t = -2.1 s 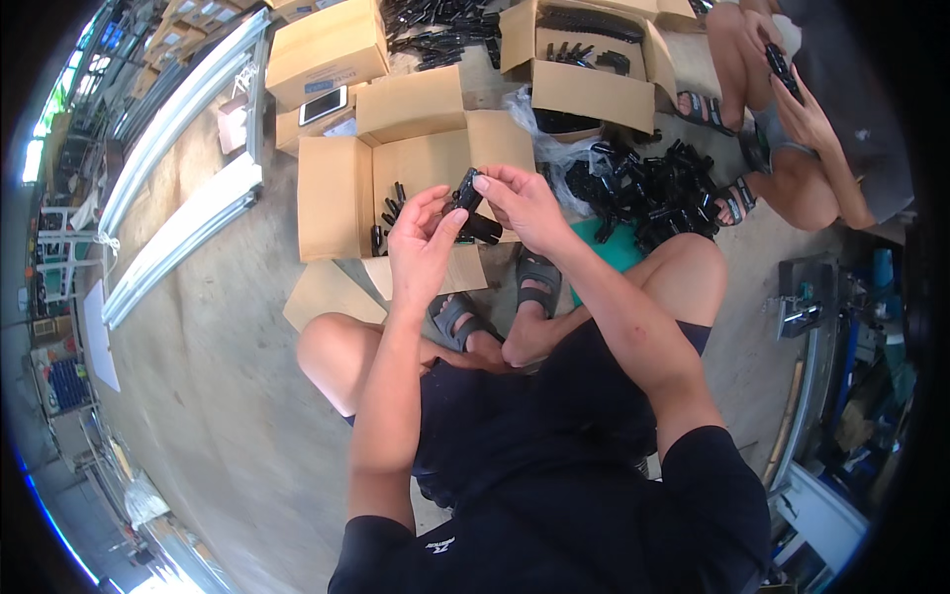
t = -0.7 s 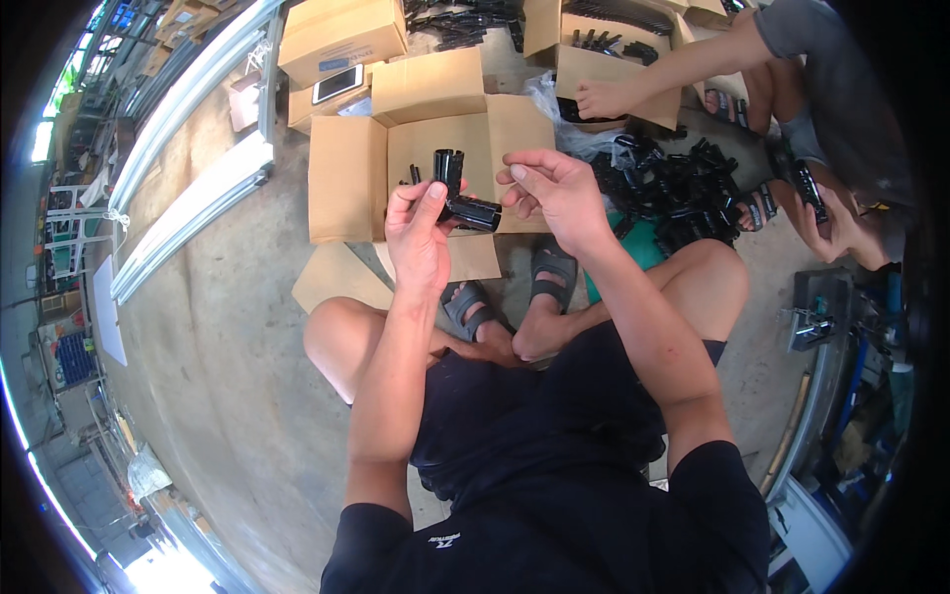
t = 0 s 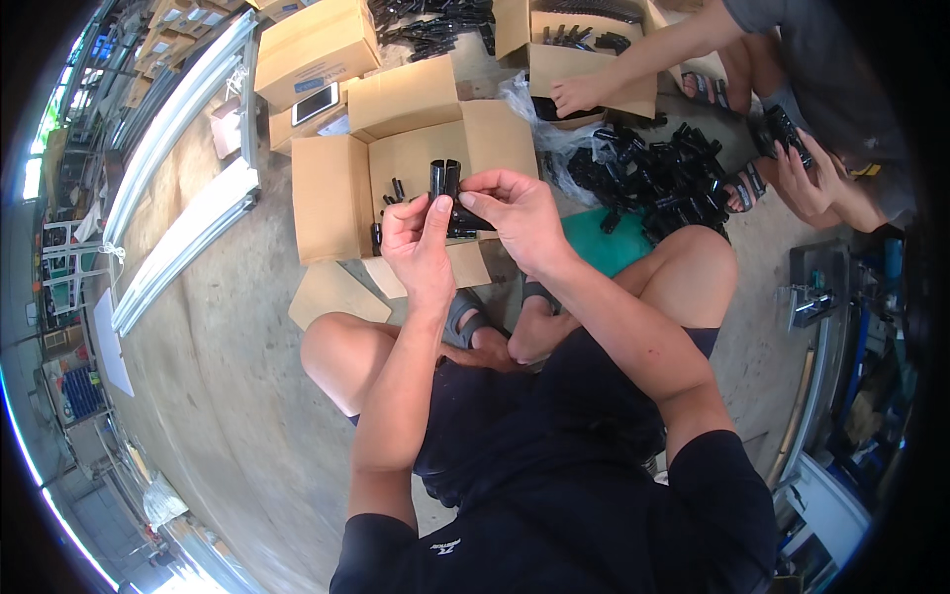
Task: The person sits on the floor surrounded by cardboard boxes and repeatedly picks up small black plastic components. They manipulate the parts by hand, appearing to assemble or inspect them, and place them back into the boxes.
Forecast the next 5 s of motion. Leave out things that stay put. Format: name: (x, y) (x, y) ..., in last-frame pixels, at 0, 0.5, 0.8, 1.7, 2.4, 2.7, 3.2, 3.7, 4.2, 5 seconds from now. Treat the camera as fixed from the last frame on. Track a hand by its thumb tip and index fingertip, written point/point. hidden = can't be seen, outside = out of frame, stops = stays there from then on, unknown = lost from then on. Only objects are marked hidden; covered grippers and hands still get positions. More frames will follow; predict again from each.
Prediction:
black L-shaped pipe joint: (450, 200) (453, 196) (468, 190) stops
left hand: (440, 204)/(428, 202) (446, 203)/(431, 201) (463, 199)/(450, 196) (472, 196)/(462, 192) (471, 194)/(461, 190) (469, 195)/(461, 191) (468, 194)/(461, 189) (468, 195)/(459, 189) stops
right hand: (465, 198)/(463, 187) (467, 195)/(466, 193) (484, 192)/(480, 191) (493, 187)/(491, 190) (494, 186)/(490, 188) (491, 184)/(491, 185) (495, 180)/(491, 191) (493, 190)/(491, 188) (489, 195)/(488, 190) (491, 186)/(487, 190)

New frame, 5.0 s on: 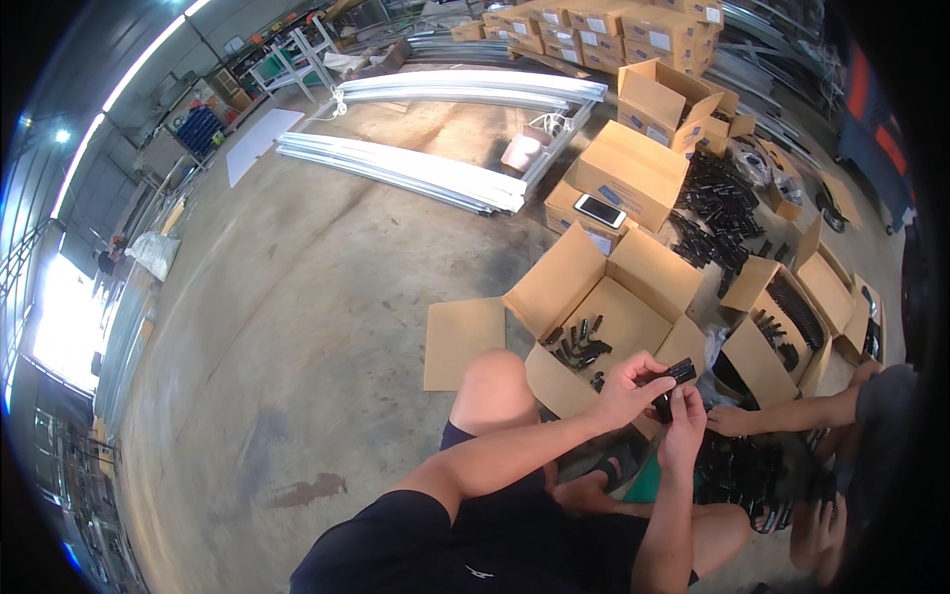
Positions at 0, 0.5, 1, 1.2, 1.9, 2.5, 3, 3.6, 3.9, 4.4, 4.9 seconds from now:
black L-shaped pipe joint: (672, 382) (650, 400) (676, 387) (671, 379) (676, 378) (658, 387) (660, 383) (665, 379) (666, 375) (664, 388) (667, 385)
left hand: (667, 380)/(663, 373) (658, 371)/(650, 381) (661, 400)/(671, 367) (655, 389)/(661, 365) (662, 389)/(667, 365) (656, 376)/(658, 365) (654, 380)/(657, 365) (658, 379)/(658, 366) (660, 377)/(660, 366) (660, 388)/(663, 375) (662, 391)/(663, 371)
right hand: (680, 388)/(674, 388) (658, 418)/(663, 388) (675, 395)/(686, 376) (668, 397)/(680, 376) (671, 395)/(676, 391) (658, 394)/(656, 392) (665, 389)/(660, 391) stops

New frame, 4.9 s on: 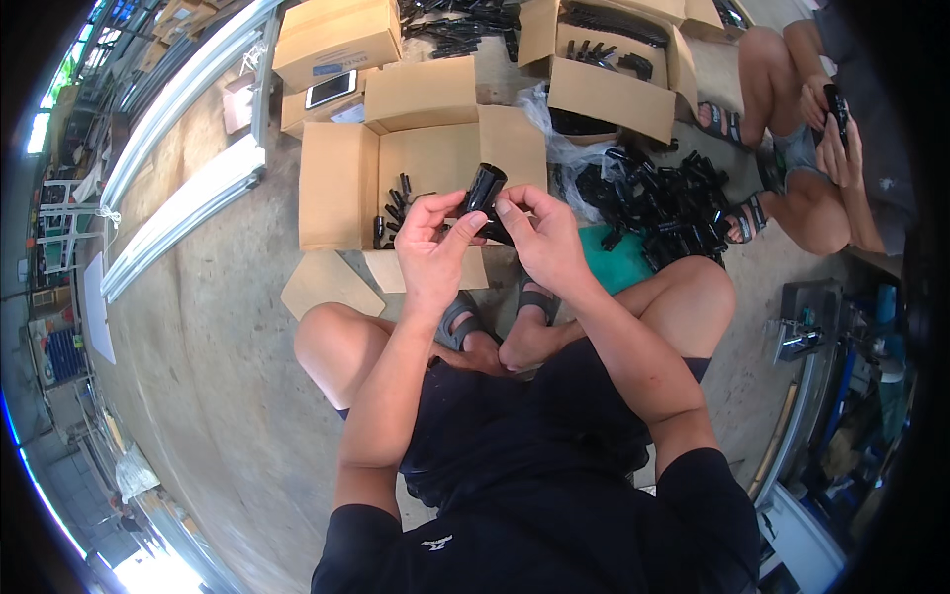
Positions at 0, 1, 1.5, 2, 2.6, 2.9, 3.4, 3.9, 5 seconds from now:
black L-shaped pipe joint: (484, 203) (505, 197) (625, 173) hidden hidden hidden hidden hidden hidden
black pipe joint half: hidden (466, 233) (466, 233) (466, 233) (466, 233) (482, 244) (519, 397) (495, 399) (591, 299)
stack of black joint halves: hidden hidden hidden hidden hidden (587, 16) (587, 16) (602, 11) (550, 41)
left hand: (479, 217)/(465, 195) (476, 207)/(474, 191) (453, 208)/(463, 208) (357, 179)/(367, 168) (414, 174)/(401, 163) (444, 185)/(454, 181) (504, 264)/(505, 256) (462, 213)/(461, 208) (484, 234)/(482, 215)
right hand: (497, 211)/(497, 208) (495, 222)/(499, 197) (626, 189)/(641, 179) (492, 185)/(486, 180) (437, 172)/(430, 169) (475, 112)/(475, 114) (586, 22)/(603, 19) (577, 11)/(608, 3) (538, 47)/(534, 24)

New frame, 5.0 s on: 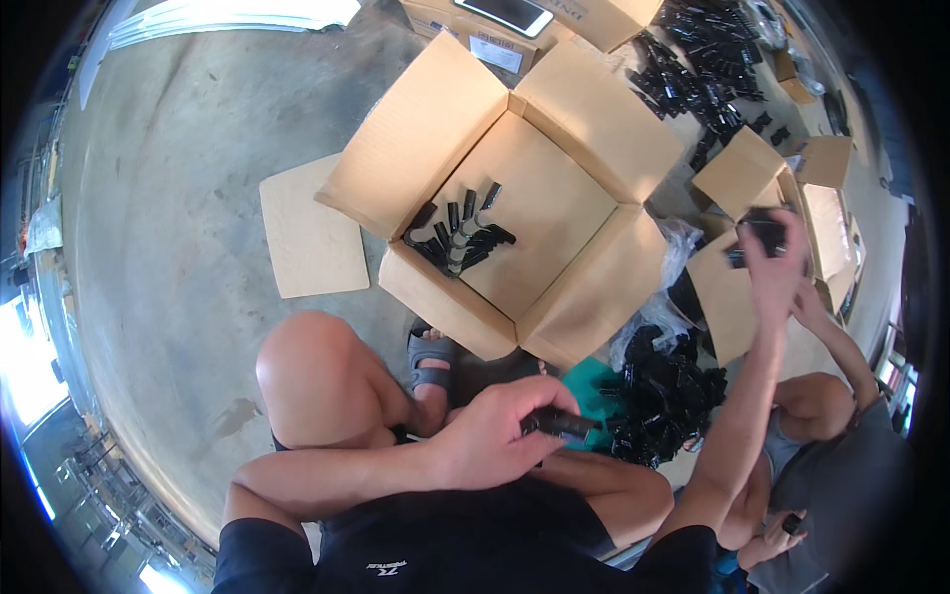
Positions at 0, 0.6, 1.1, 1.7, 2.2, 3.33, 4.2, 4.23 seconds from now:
black pipe joint half: (555, 423) (618, 286) (559, 249) (556, 254) (506, 221) (551, 278) (506, 264) (509, 262)
stack of black joint halves: (758, 238) (587, 199) (576, 213) stops
black pipe joint half: hidden hidden (564, 248) (573, 397) (545, 379) (558, 406) (540, 403) (542, 395)
left hand: (554, 441)/(567, 417) (568, 346)/(558, 321) (476, 261)/(498, 267) (542, 409)/(561, 374) (530, 389)/(549, 366) (534, 420)/(550, 384) (527, 414)/(542, 381) (529, 412)/(543, 379)
right hand: (748, 234)/(770, 216) (548, 248)/(545, 230) (571, 245)/(576, 240) (598, 407)/(598, 396) (538, 403)/(551, 372) (558, 420)/(578, 386) (569, 417)/(569, 386) (588, 397)/(585, 368)

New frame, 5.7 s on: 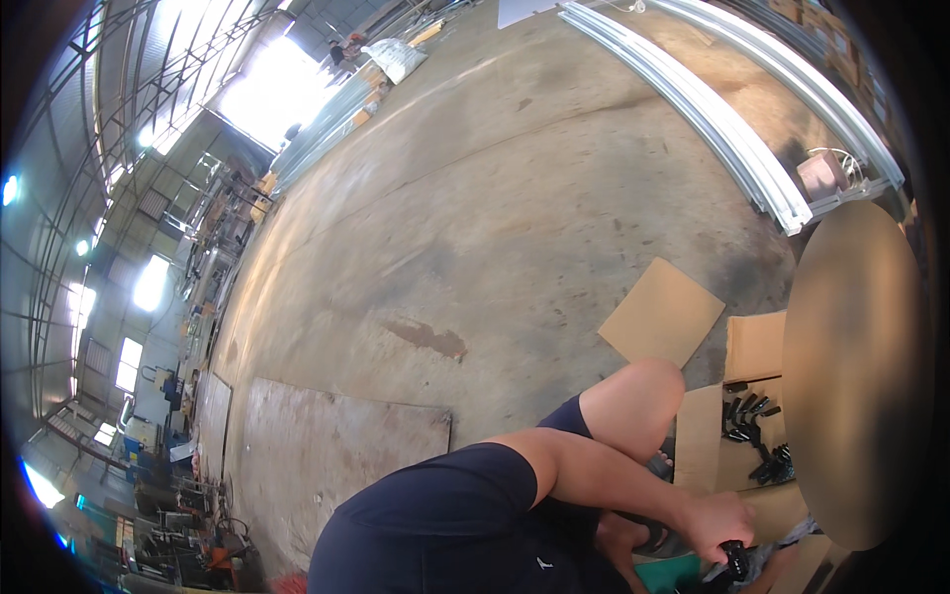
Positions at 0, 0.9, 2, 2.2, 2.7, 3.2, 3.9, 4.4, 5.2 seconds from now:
black pipe joint half: (735, 558) (777, 490) (761, 515) (755, 530) (758, 538) (755, 541) (753, 549) stops
black pipe joint half: (738, 560) (779, 493) (760, 518) (755, 532) (758, 540) (755, 544) (754, 551) stops
left hand: (716, 562)/(732, 546) (764, 502)/(776, 478) (749, 518)/(769, 503) (744, 531)/(766, 520) (744, 535)/(766, 528) (740, 538)/(764, 532) (738, 544)/(759, 541) stops
right hand: (783, 540)/(792, 533) (570, 555)/(568, 545) (764, 559)/(769, 556) (756, 560)/(765, 557) (746, 555)/(759, 550) (744, 552)/(753, 551) (739, 556)/(751, 557) (750, 557)/(764, 545) (743, 554)/(756, 545)

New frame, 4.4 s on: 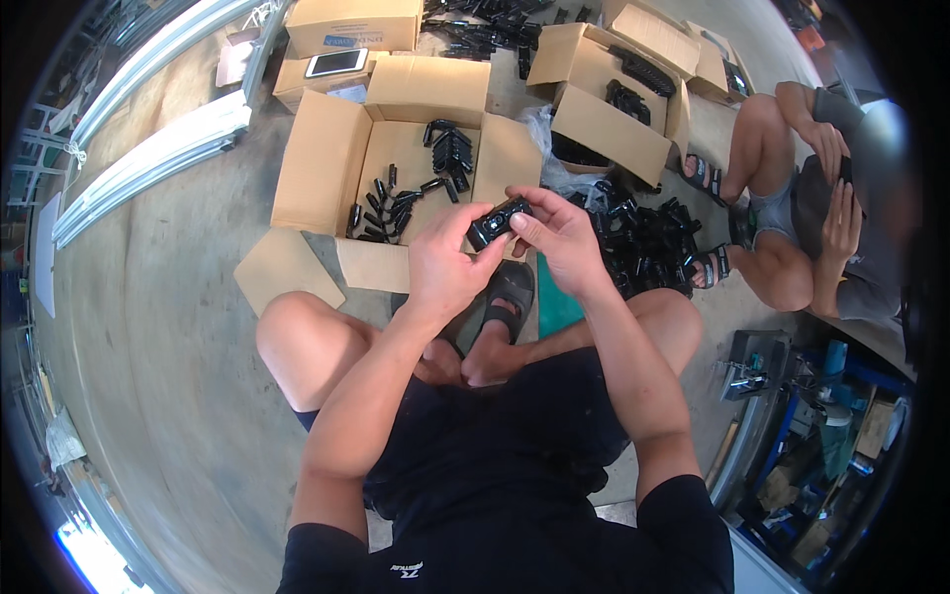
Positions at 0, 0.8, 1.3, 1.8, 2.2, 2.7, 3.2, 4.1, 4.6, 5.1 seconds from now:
black pipe joint half: (497, 224) (505, 217) (508, 227) (499, 228) (495, 224) (508, 230) (490, 227) (476, 193) (486, 178) (487, 199)
black pipe joint half: (500, 223) (510, 217) (512, 228) (503, 229) (499, 225) (511, 231) (492, 228) (479, 193) (489, 178) (490, 200)
small black bolt: hidden hidden hidden hidden hidden hidden hidden hidden (547, 150) (527, 188)
left hand: (502, 235)/(489, 204) (494, 236)/(495, 198) (492, 232)/(493, 203) (483, 225)/(485, 199) (482, 225)/(482, 195) (493, 233)/(492, 203) (470, 219)/(479, 191) (458, 183)/(465, 166) (471, 167)/(475, 151) (478, 199)/(469, 171)
right hand: (516, 215)/(512, 192) (505, 226)/(503, 206) (506, 222)/(509, 219) (505, 212)/(507, 216) (503, 214)/(506, 208) (510, 218)/(513, 214) (550, 177)/(535, 183) (562, 215)/(566, 214) (549, 160)/(553, 153) (528, 195)/(526, 184)

